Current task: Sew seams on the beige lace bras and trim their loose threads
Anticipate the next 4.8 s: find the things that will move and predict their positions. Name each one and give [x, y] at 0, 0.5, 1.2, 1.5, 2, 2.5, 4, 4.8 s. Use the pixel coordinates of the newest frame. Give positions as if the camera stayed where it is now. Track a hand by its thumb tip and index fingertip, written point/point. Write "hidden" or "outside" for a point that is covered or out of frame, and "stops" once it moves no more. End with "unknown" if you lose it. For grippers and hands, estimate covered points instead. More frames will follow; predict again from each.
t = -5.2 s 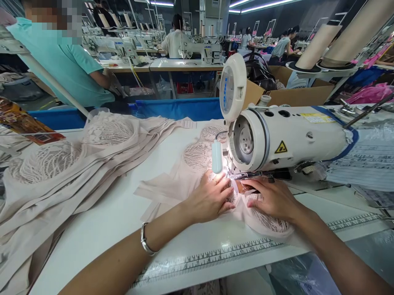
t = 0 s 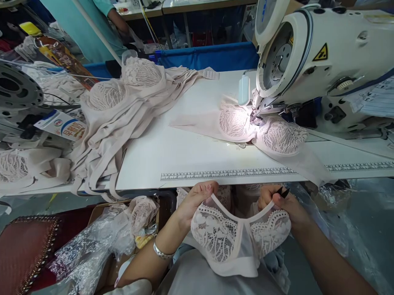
beige lace bra: [243, 239] [242, 238] [257, 222] [263, 216] [249, 211] [242, 205] [256, 210] [257, 210]
small black thread snips: [283, 193] [283, 193] [285, 208] [286, 215] [296, 211] [305, 207] [292, 203] [295, 201]
left hand: [215, 184]/[205, 200] [215, 185]/[204, 200] [242, 182]/[238, 176] [260, 221]/[264, 206] [243, 201]/[242, 202] [219, 190]/[218, 190] [250, 203]/[244, 212] [263, 199]/[258, 208]

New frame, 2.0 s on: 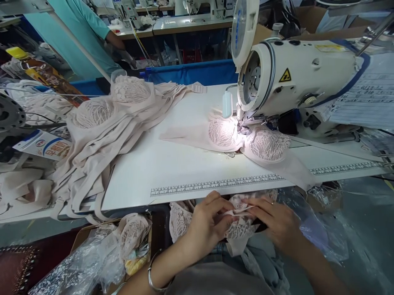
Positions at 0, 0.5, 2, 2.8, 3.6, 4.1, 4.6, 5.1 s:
beige lace bra: [240, 223] [232, 218] [246, 221] [247, 222] [246, 222] [257, 237] [201, 237] [204, 214]
small black thread snips: [283, 220] [292, 215] [279, 212] [281, 209] [309, 248] [331, 278] [292, 212] [269, 174]
left hand: [233, 213]/[233, 214] [209, 203]/[208, 203] [239, 215]/[235, 225] [252, 210]/[249, 219] [251, 207]/[250, 216] [252, 234]/[252, 179] [210, 232]/[208, 222] [234, 176]/[234, 176]
right hand: [259, 210]/[250, 215] [270, 208]/[274, 217] [258, 209]/[259, 216] [258, 201]/[256, 210] [255, 194]/[251, 197] outside/[292, 276] [253, 220]/[258, 228] [264, 169]/[251, 167]

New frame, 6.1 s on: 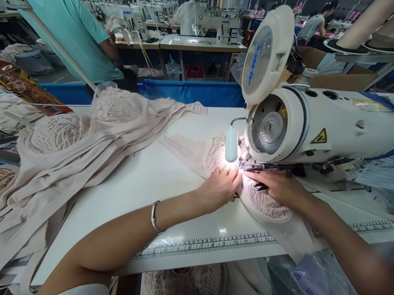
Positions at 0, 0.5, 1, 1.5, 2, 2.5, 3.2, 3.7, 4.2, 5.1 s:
beige lace bra: [243, 182] [239, 180] [245, 181] [244, 181] [245, 182] [244, 180] [236, 182] [230, 176] [223, 170] [221, 164]
small black thread snips: [263, 180] [258, 188] [260, 174] [263, 177] [262, 172] [259, 186] [255, 186] [259, 191] stops
left hand: [228, 182]/[236, 177] [222, 171]/[232, 174] [246, 196]/[237, 184] [239, 191]/[242, 175] [237, 190]/[241, 175] [233, 186]/[241, 175] [229, 172]/[237, 174] [238, 185]/[235, 191] [235, 178]/[235, 183] [231, 179]/[235, 180]

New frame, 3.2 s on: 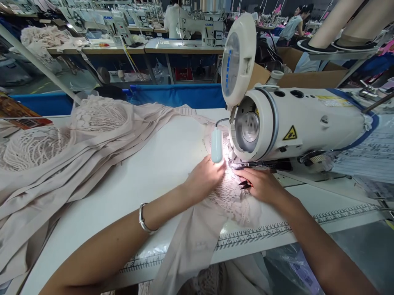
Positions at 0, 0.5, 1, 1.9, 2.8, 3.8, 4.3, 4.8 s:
beige lace bra: [225, 182] [218, 177] [211, 171] [208, 165] [206, 159] [203, 152] [196, 140] [194, 141]
beige lace bra: [72, 134] [72, 134] [72, 134] [72, 134] [72, 134] [72, 134] [72, 134] [67, 141]
small black thread snips: [245, 184] [249, 188] [249, 187] [249, 190] [250, 190] [252, 187] [250, 188] [270, 222]
left hand: [219, 172]/[227, 173] [228, 185]/[226, 191] [225, 178]/[226, 183] [221, 179]/[226, 180] [228, 184]/[228, 181] [220, 172]/[228, 173] [213, 164]/[211, 152] [44, 169]/[56, 159]
right hand: [249, 179]/[233, 174] [252, 181]/[237, 183] [252, 180]/[233, 180] [247, 180]/[232, 179] [249, 179]/[235, 181] [257, 181]/[236, 177] [255, 184]/[244, 188] [270, 215]/[255, 213]

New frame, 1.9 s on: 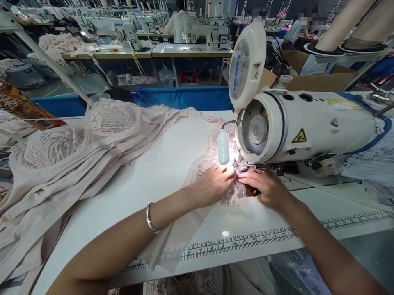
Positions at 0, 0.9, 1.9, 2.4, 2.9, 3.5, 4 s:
beige lace bra: [214, 166] [212, 160] [209, 153] [204, 141] stops
beige lace bra: [86, 134] [86, 134] [86, 134] [86, 134] [81, 141] [203, 227] [223, 235]
small black thread snips: [255, 192] [256, 192] [257, 189] [256, 190] [276, 225] [266, 231] [255, 239]
left hand: [227, 180]/[231, 181] [234, 185]/[234, 183] [225, 173]/[233, 174] [218, 166]/[216, 153] [60, 167]/[70, 158] unknown
right hand: [253, 181]/[237, 181] [255, 181]/[240, 182] [262, 183]/[242, 179] [261, 186]/[249, 190] [276, 218]/[260, 215] outside [237, 234]/[240, 237]

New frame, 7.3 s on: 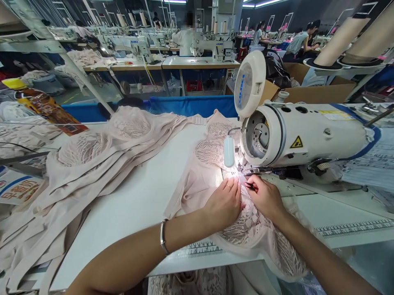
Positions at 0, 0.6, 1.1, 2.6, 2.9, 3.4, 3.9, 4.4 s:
beige lace bra: [259, 228] [261, 226] [261, 226] [248, 217] [247, 213] [248, 208] [246, 205] [247, 201]
small black thread snips: [250, 186] [247, 193] [248, 192] [263, 216] [263, 200] [254, 194] [255, 192] [254, 189]
left hand: [246, 201]/[242, 183] [246, 203]/[243, 189] [246, 202]/[243, 180] [243, 205]/[239, 198] [243, 201]/[240, 199] [245, 203]/[239, 197] [246, 205]/[237, 190] [246, 203]/[240, 188]
right hand: [248, 184]/[249, 188] [248, 187]/[241, 183] [250, 187]/[239, 177] [258, 205]/[263, 215] [260, 196]/[251, 186] [258, 193]/[243, 179] [255, 189]/[241, 181] [255, 186]/[241, 181]

